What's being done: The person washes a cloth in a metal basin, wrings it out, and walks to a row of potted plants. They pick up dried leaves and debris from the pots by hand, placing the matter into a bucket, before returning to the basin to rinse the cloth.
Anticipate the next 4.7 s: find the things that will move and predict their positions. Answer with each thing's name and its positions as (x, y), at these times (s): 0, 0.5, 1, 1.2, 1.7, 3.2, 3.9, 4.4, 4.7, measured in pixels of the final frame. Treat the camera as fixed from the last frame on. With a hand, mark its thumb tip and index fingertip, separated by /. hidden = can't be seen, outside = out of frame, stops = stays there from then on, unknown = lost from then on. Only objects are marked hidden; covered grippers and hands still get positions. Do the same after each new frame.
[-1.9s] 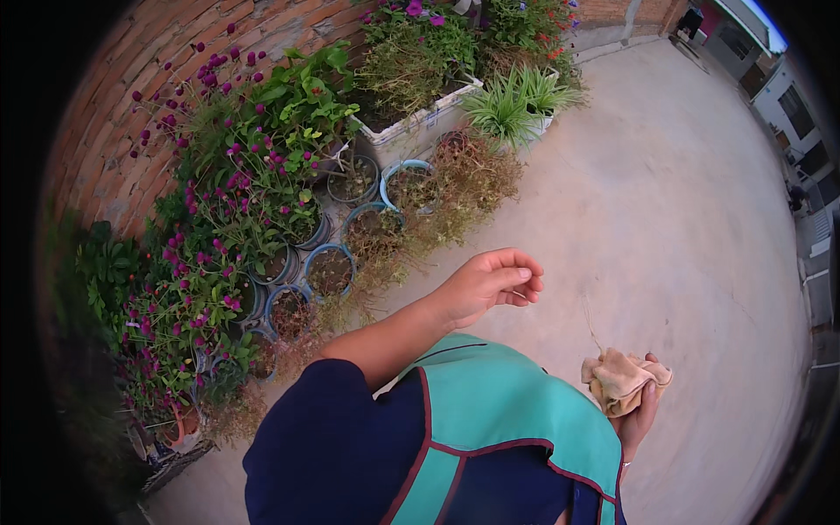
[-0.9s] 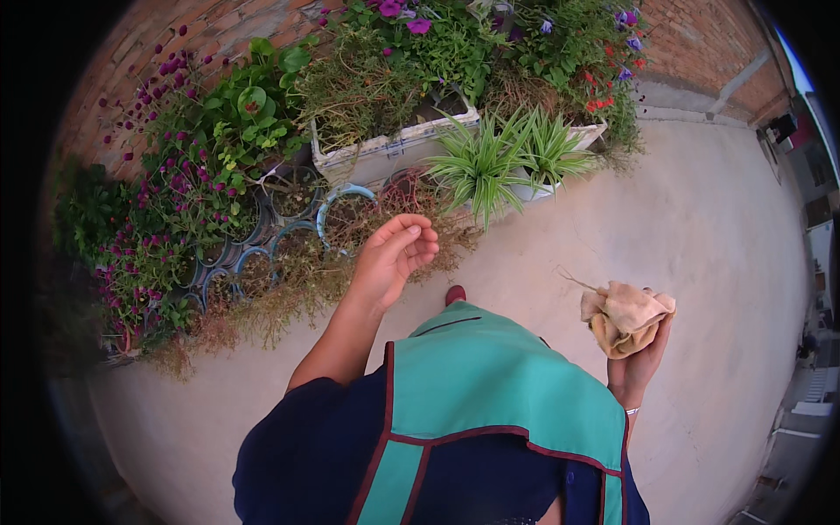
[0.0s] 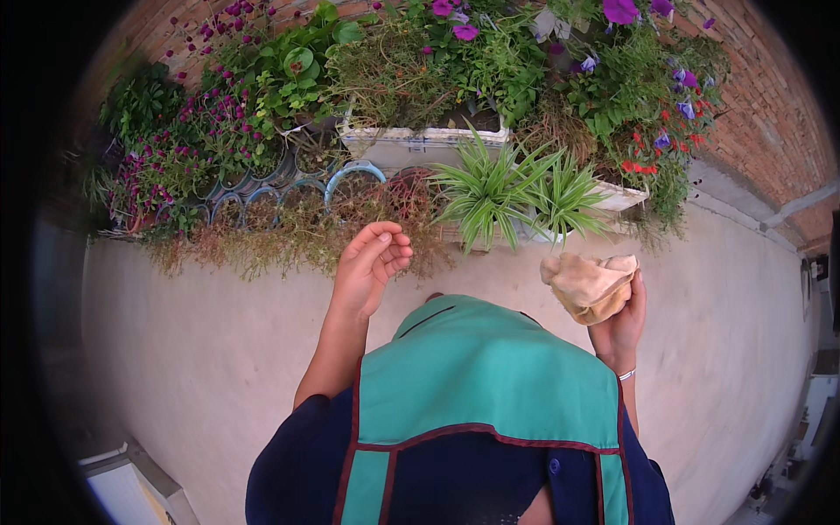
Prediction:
tan cloth: (591, 286) (618, 298) (615, 297) (612, 297) (613, 301) (584, 284) (566, 269) (638, 310) (677, 339)
right hand: (640, 274)/(618, 255) (662, 284)/(643, 268) (660, 287)/(639, 271) (657, 289)/(636, 270) (659, 293)/(638, 276) (633, 270)/(606, 255) (615, 260)/(593, 246) (673, 317)/(662, 300) (702, 349)/(696, 333)

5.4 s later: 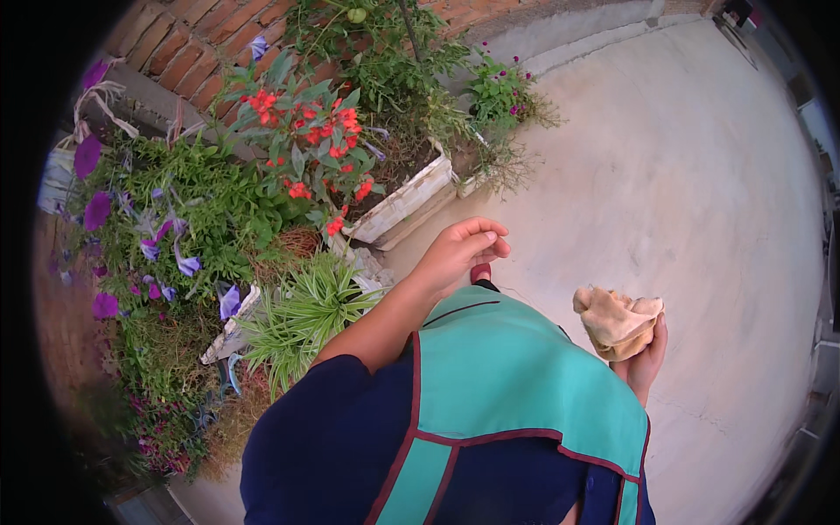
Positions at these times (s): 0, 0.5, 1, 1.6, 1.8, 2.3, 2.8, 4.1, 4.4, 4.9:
tan cloth: (617, 322) (630, 180) (647, 111) (627, 73) (609, 64) (574, 43) (588, 49) (697, 88) (694, 86) (689, 85)
left hand: (493, 237)/(504, 237) (509, 150)/(517, 151) (550, 124)/(554, 120) (529, 73)/(533, 72) (512, 69)/(516, 67) (470, 65)/(475, 63) (480, 66)/(484, 64) (634, 77)/(636, 78) (630, 81)/(632, 82) (634, 91)/(636, 91)
right hand: (666, 317)/(645, 301) (664, 159)/(641, 154) (662, 85)/(642, 88) (641, 52)/(622, 53) (623, 41)/(604, 44) (587, 19)/(567, 25) (603, 26)/(584, 30) (708, 76)/(696, 73) (704, 72)/(691, 70) (697, 70)/(685, 70)

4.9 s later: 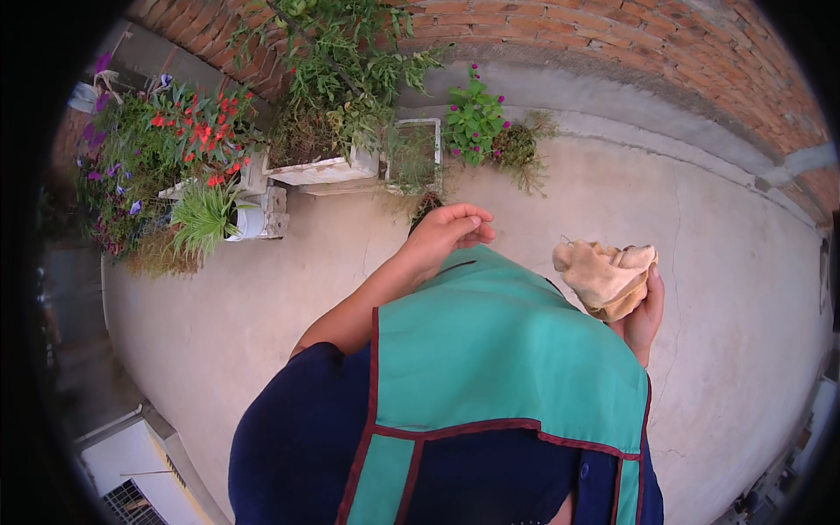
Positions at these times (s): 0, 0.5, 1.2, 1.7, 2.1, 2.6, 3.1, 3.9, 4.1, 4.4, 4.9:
tan cloth: (605, 277) (615, 287) (598, 254) (533, 165) (570, 190) (692, 286) (752, 300) (806, 337) (812, 334) (816, 346) (815, 359)
left hand: (474, 218)/(489, 221) (500, 225)/(512, 227) (486, 200)/(497, 204) (430, 119)/(442, 124) (476, 120)/(486, 128) (620, 197)/(624, 204) (718, 206)/(718, 212) (805, 265)/(804, 269) (806, 263)/(805, 266) (822, 280)/(821, 282) (828, 298)/(825, 306)
right hand: (655, 269)/(628, 250) (662, 277)/(637, 258) (648, 246)/(623, 228) (588, 153)/(561, 140) (625, 191)/(603, 173) (725, 299)/(716, 277) (764, 318)/(760, 301) (807, 351)/(807, 341) (813, 346)/(813, 337) (816, 357)/(816, 350) (814, 370)/(816, 365)

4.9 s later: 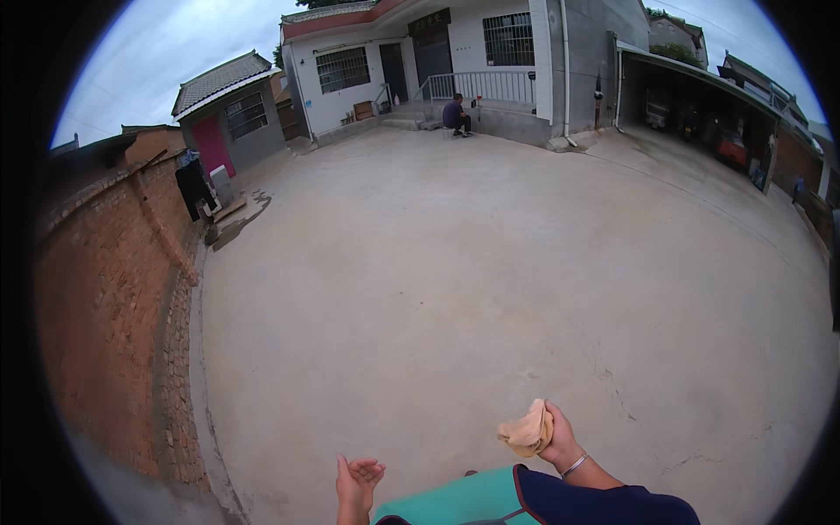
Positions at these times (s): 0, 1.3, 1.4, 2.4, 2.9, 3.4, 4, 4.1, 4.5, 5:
tan cloth: (528, 430) (300, 190) (299, 190) (280, 169) (276, 165) (272, 158) (272, 155) (273, 155) (270, 150) (271, 148)
left hand: (335, 457)/(370, 466) (244, 237)/(251, 234) (244, 239)/(251, 236) (247, 191)/(252, 190) (244, 178)/(248, 177) (244, 170)/(248, 170) (246, 162)/(250, 162) (249, 161)/(252, 161) stops
right hand: (547, 401)/(532, 405) (306, 181)/(302, 185) (304, 181)/(300, 185) (284, 163)/(282, 165) (279, 160)/(277, 162) (274, 154)/(273, 156) (274, 151)/(273, 153) (276, 151)/(274, 153) (272, 147)/(271, 148) (273, 144)/(271, 146)

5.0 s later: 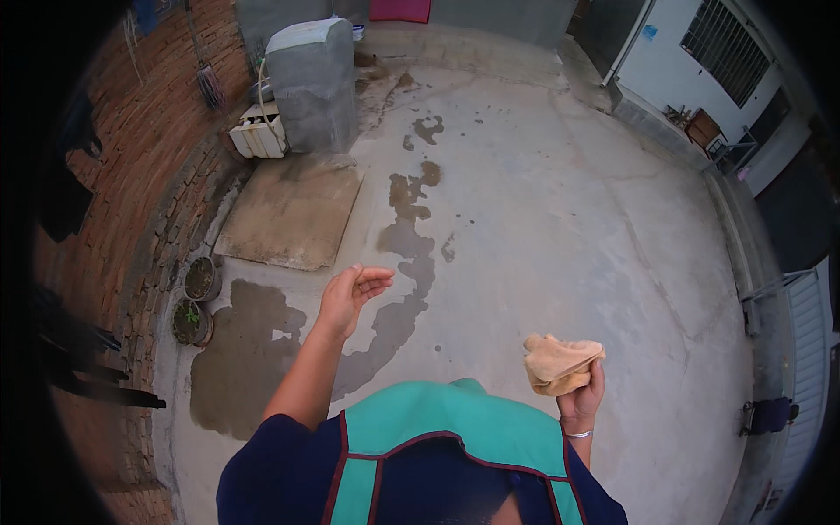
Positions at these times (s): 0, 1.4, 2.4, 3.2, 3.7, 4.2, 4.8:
tan cloth: (560, 364) (479, 43) (350, 16) (286, 33) (270, 36) (265, 45) (263, 79)
left hand: (353, 268)/(383, 275) (409, 38)/(418, 40) (332, 31)/(336, 31) (282, 34)/(281, 36) (264, 33)/(265, 36) (255, 44)/(256, 47) (283, 65)/(281, 70)
right hand: (597, 358)/(578, 343) (488, 37)/(481, 37) (351, 10)/(346, 15) (285, 29)/(280, 32) (267, 35)/(264, 37) (260, 43)/(258, 45) (267, 76)/(260, 80)

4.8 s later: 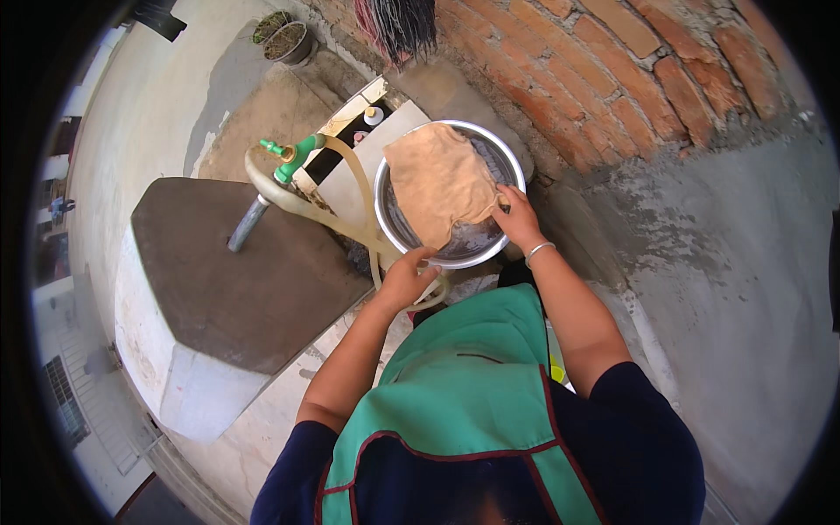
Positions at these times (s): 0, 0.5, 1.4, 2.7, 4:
tan cloth: (440, 181) (433, 189) (408, 202) (412, 214) (441, 193)
left hand: (436, 269)/(431, 250) (426, 193)/(424, 197) (424, 186)/(437, 181) (420, 192)/(429, 189) (416, 174)/(424, 172)
right hand: (491, 210)/(500, 185) (454, 203)/(450, 201) (412, 199)/(420, 196) (397, 213)/(393, 209) (439, 193)/(439, 183)

